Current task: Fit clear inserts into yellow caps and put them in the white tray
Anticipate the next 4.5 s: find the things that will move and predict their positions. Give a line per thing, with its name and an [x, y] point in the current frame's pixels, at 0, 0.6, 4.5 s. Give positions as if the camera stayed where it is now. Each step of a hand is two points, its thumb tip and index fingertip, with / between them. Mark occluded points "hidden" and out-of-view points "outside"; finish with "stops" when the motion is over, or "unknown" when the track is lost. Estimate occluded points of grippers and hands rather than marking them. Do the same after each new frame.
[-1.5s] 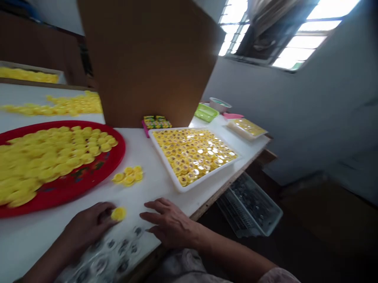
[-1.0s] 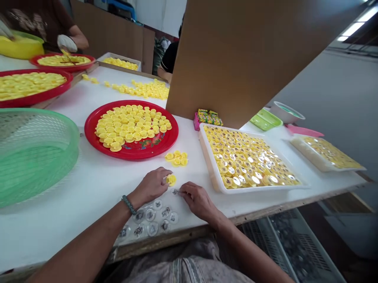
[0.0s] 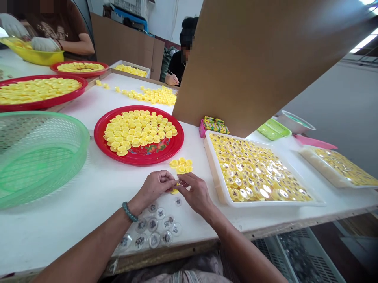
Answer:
left hand: [178, 182]/[174, 181] [172, 186]/[175, 182] [166, 183]/[166, 177]
right hand: [178, 186]/[176, 177] [179, 189]/[175, 187] [176, 209]/[174, 205]

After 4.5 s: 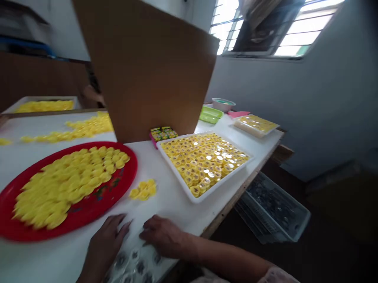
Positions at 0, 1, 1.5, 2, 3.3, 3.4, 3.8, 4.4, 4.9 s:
clear printed insert: hidden hidden hidden hidden hidden [161, 211] [158, 217] [145, 211] [140, 215]
left hand: [127, 224]/[127, 216] [112, 217]/[116, 210] [103, 221]/[108, 218] [110, 220]/[116, 218] [144, 217]/[142, 210] [143, 218]/[141, 208] [138, 217]/[145, 206] [138, 216]/[144, 208] [140, 214]/[138, 206]
right hand: [147, 245]/[144, 242] [140, 204]/[139, 208] [116, 222]/[113, 219] [119, 223]/[119, 220] [162, 213]/[152, 214] [161, 210]/[155, 208] [159, 215]/[157, 215] [152, 213]/[145, 204] [146, 217]/[141, 218]

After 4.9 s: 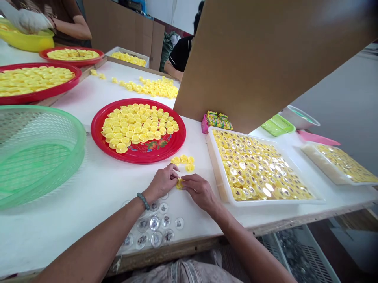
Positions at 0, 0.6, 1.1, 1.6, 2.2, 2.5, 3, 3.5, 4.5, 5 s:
yellow cap: [180, 184] [198, 182] [201, 183] [204, 184] stops
clear printed insert: [180, 182] [198, 181] [200, 182] stops
yellow cap: [190, 167] [190, 167] [177, 173] [179, 176] [182, 176] [182, 176] [182, 176] [177, 176] [185, 176] [192, 175]
clear printed insert: hidden [165, 194] [165, 194] [170, 196] [186, 181] [184, 182] [184, 184] [177, 175] [184, 175] [191, 174]
left hand: [178, 180]/[179, 173] [168, 175]/[172, 171] [165, 174]/[169, 169] [175, 178]/[181, 178] [187, 184]/[187, 182] [185, 183]/[182, 184] [182, 180]/[181, 180] [176, 174]/[179, 173] [180, 176]/[178, 175] [165, 171]/[165, 164]
right hand: [184, 186]/[179, 185] [198, 185]/[193, 181] [182, 180]/[176, 176] [177, 202]/[169, 198] [190, 182]/[189, 179] [189, 183]/[187, 178] [183, 187]/[183, 179] [180, 178]/[178, 177] [185, 180]/[187, 177] [175, 166]/[175, 163]

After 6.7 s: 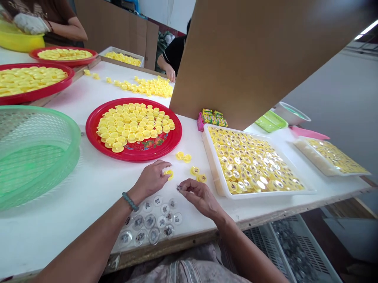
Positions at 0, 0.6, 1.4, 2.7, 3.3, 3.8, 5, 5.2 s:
clear printed insert: [180, 188] [180, 173] [179, 174] [173, 169] [170, 174] [170, 175] hidden hidden
left hand: [171, 174]/[173, 167] [180, 174]/[178, 175] [179, 175]/[176, 175] [166, 163]/[169, 164] [168, 174]/[170, 170] [168, 172]/[167, 170] [171, 173]/[171, 172] [170, 173]/[171, 173]
right hand: [182, 192]/[182, 194] [184, 171]/[183, 173] [182, 173]/[180, 172] [171, 173]/[170, 165] [173, 177]/[169, 173] [174, 177]/[168, 176] [173, 184]/[176, 182] [177, 180]/[176, 182]

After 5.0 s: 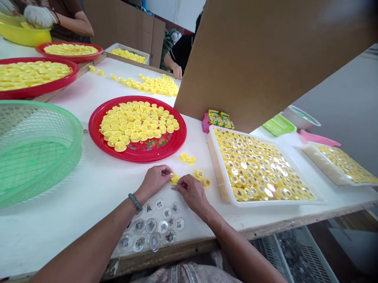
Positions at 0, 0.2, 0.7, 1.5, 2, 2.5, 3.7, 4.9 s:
yellow cap: [174, 178] [175, 178] [176, 178] [175, 176] [174, 177] [174, 179] [192, 185] [192, 185]
clear printed insert: [175, 187] [179, 185] [179, 174] [181, 175] [175, 176] [175, 177] [191, 180] hidden
clear printed insert: hidden hidden hidden hidden hidden hidden [173, 207] [180, 180]
left hand: [174, 176]/[174, 175] [173, 176]/[174, 175] [177, 174]/[181, 174] [170, 169]/[171, 170] [172, 174]/[174, 174] [179, 176]/[172, 176] [173, 176]/[173, 163] [181, 178]/[179, 177]
right hand: [176, 187]/[179, 185] [180, 184]/[179, 186] [183, 178]/[181, 178] [178, 179]/[177, 172] [178, 180]/[174, 179] [175, 183]/[176, 181] [177, 211]/[169, 204] [183, 182]/[183, 175]

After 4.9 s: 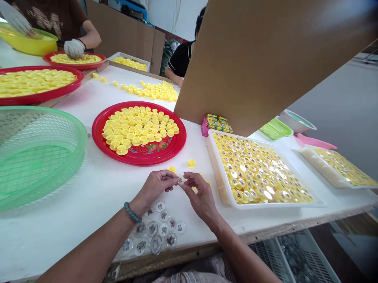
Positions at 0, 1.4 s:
clear printed insert: [180, 182] [178, 169]
left hand: [181, 180]/[179, 179] [171, 175]/[171, 168]
right hand: [183, 184]/[183, 177] [180, 172]/[172, 167]

